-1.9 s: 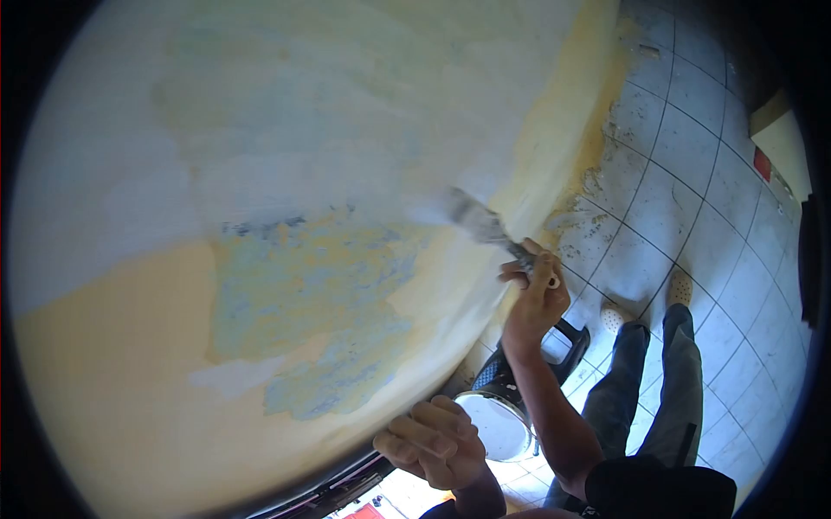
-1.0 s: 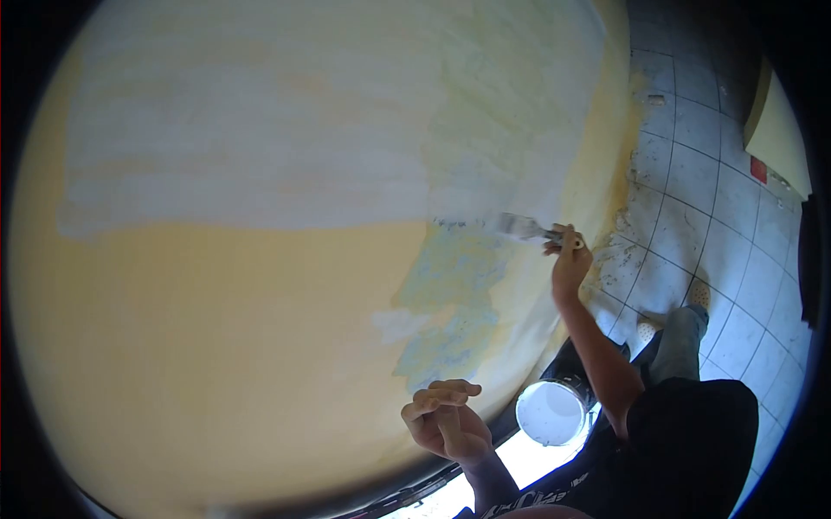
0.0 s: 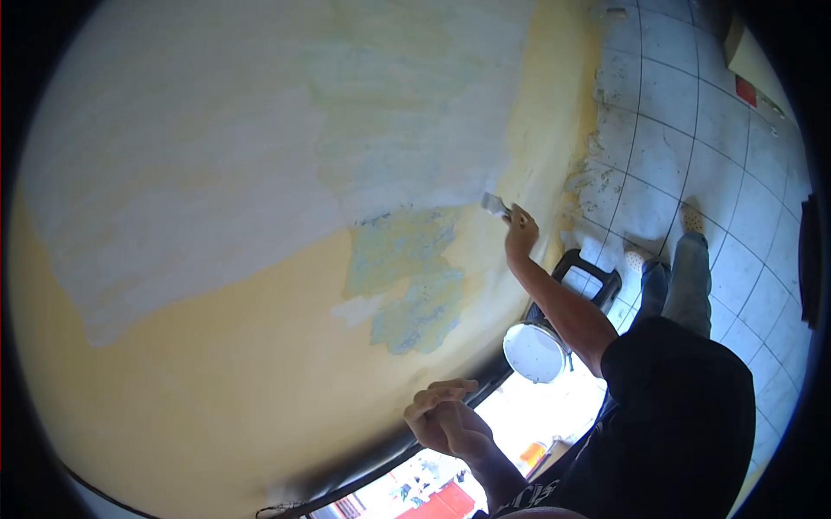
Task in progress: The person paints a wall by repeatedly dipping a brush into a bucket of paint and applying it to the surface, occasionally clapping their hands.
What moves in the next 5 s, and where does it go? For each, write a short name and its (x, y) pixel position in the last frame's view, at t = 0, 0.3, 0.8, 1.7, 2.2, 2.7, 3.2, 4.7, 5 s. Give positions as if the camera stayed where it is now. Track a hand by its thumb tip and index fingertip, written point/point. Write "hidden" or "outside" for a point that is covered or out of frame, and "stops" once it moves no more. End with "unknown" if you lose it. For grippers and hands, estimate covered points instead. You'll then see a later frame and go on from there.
paintbrush: (501, 208) (372, 278) (572, 247) (791, 207) (735, 237) (652, 255) (527, 360) hidden hidden
left hand: (446, 402)/(430, 395) (457, 457)/(440, 451) (562, 457)/(561, 454) outside outside (500, 512)/(500, 505) (527, 453)/(523, 442) (544, 43)/(522, 8) outside
right hand: (512, 208)/(509, 207) (412, 278)/(406, 270) (712, 163)/(709, 157) unknown

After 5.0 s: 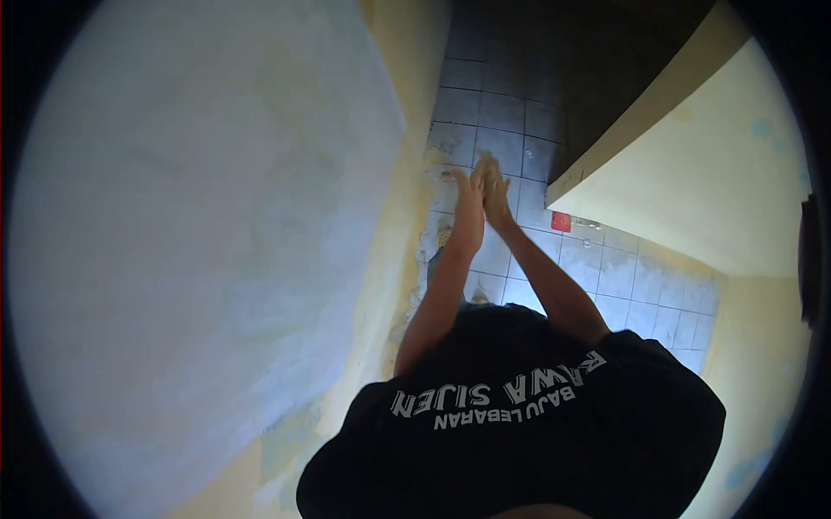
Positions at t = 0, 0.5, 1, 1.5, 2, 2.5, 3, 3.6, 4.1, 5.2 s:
left hand: (460, 172)/(480, 162) (442, 111)/(443, 117) (479, 74)/(470, 71) (502, 80)/(488, 75) (495, 81)/(480, 75) (519, 84)/(509, 77) (536, 58)/(527, 50) (459, 50)/(466, 60) outside outside
right hand: (484, 172)/(483, 157) (517, 95)/(495, 101) (575, 164)/(576, 174) (569, 188)/(571, 195) (567, 190)/(568, 196) (569, 127)/(568, 129) (546, 84)/(540, 88) outside (470, 74)/(459, 85) (389, 495)/(381, 495)

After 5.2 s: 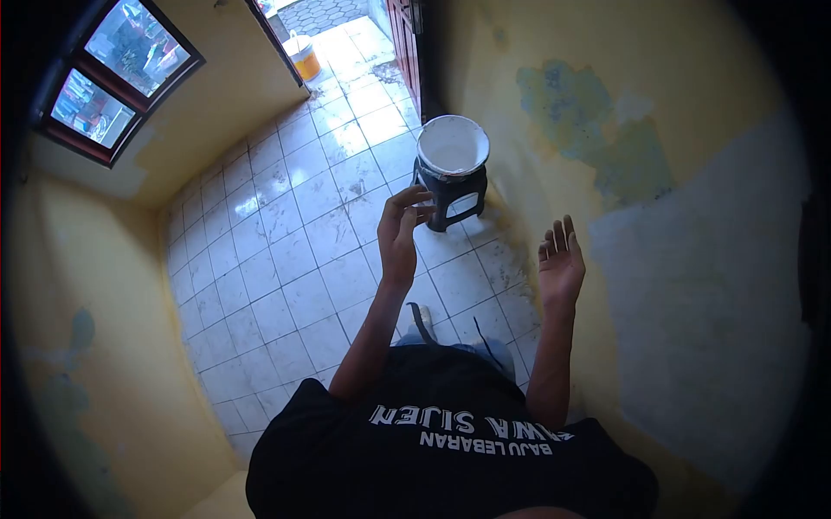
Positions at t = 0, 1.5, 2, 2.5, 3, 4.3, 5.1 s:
left hand: (413, 207)/(419, 188) (391, 110)/(397, 108) (413, 134)/(410, 134) (418, 146)/(417, 149) stops
right hand: (575, 235)/(567, 217) (448, 139)/(450, 139) (461, 126)/(462, 131) (452, 131)/(451, 134) (453, 138)/(453, 144) (457, 127)/(455, 130) (460, 136)/(457, 142)

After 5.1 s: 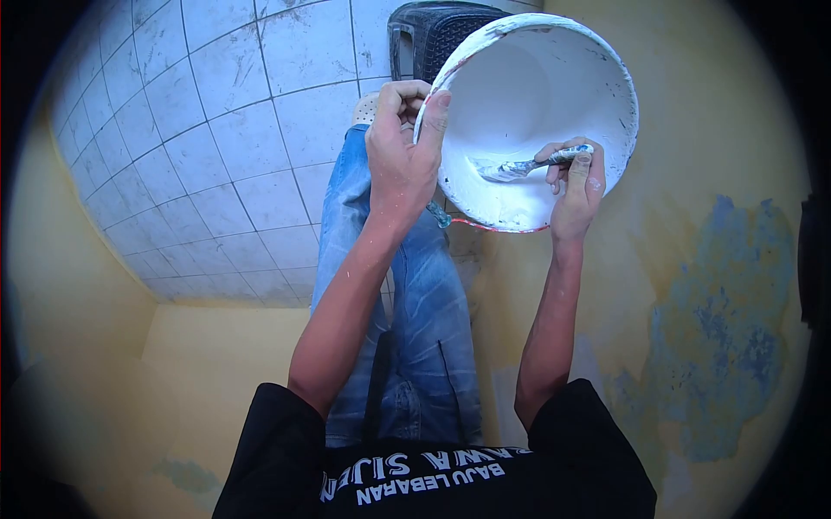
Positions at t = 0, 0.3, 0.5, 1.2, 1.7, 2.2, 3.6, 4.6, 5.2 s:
paintbrush: (527, 166) (552, 155) (558, 151) (569, 153) (652, 225) outside (597, 489) (598, 500) (604, 492)
left hand: (448, 97)/(431, 95) (448, 96)/(432, 95) (447, 96)/(433, 95) (452, 98)/(437, 96) (374, 149)/(357, 43) unknown
right hand: (586, 149)/(567, 146) (609, 155)/(595, 147) (601, 151)/(588, 147) (604, 146)/(597, 148) (688, 286)/(670, 265) outside (577, 486)/(587, 497) (590, 497)/(593, 504) (587, 487)/(589, 492)

